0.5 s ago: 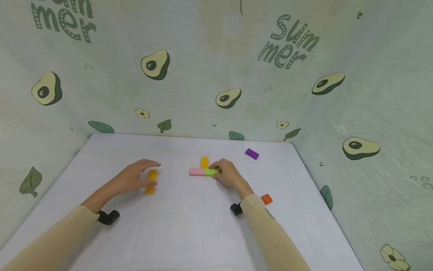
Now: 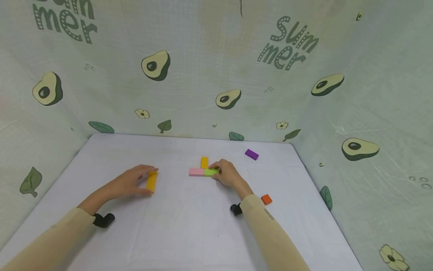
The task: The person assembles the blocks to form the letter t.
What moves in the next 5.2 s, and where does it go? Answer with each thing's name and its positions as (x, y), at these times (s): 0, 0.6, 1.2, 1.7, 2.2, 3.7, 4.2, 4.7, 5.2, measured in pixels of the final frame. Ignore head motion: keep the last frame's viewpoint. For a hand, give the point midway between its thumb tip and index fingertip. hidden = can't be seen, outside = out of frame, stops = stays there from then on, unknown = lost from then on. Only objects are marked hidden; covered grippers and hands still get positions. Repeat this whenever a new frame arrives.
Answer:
long yellow block: (152, 181) (152, 182) (152, 182) (155, 183) (165, 184) (197, 187) (202, 189) stops
left hand: (153, 184) (151, 189) (150, 188) (153, 188) (164, 189) (198, 193) (203, 194) stops

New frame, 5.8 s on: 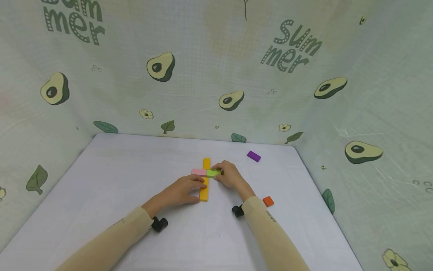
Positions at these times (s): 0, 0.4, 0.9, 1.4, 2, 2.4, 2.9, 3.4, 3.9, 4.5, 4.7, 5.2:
right hand: (213, 175) (213, 174) (213, 175) (213, 174) (213, 175) (213, 175) (213, 175) (216, 174) (229, 181) (253, 198) (260, 204) (267, 207)

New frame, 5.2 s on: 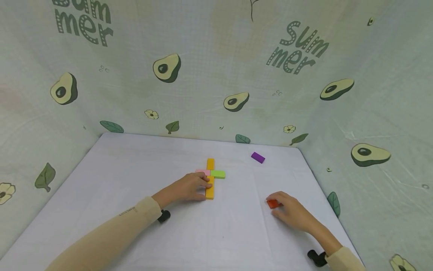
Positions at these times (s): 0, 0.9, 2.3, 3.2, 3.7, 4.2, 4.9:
orange square block: (273, 203) (273, 203) (269, 203) (235, 205) (221, 206) (216, 205) (214, 204)
right hand: (272, 209) (276, 208) (274, 208) (237, 209) (222, 211) (217, 210) (215, 210)

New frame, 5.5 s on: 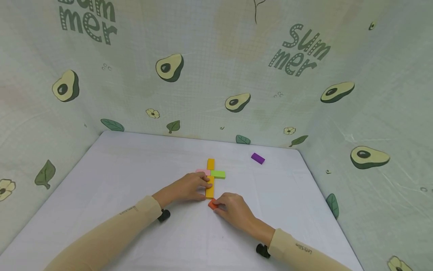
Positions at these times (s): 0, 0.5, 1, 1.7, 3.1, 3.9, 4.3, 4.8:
right hand: (214, 210) (214, 210) (213, 210) (212, 211) (216, 208) (248, 174) (256, 162) (261, 161)

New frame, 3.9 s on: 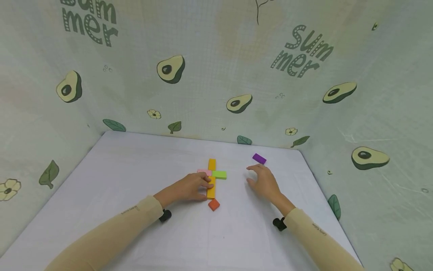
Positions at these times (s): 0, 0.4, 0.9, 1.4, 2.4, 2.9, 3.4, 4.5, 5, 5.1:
purple block: (259, 159) (259, 159) (259, 160) (260, 159) (258, 161) (255, 167) (249, 178) (237, 200) (235, 205) (234, 206)
right hand: (249, 176) (258, 164) (262, 162) (264, 162) (262, 163) (259, 169) (253, 181) (241, 204) (238, 210) (237, 211)

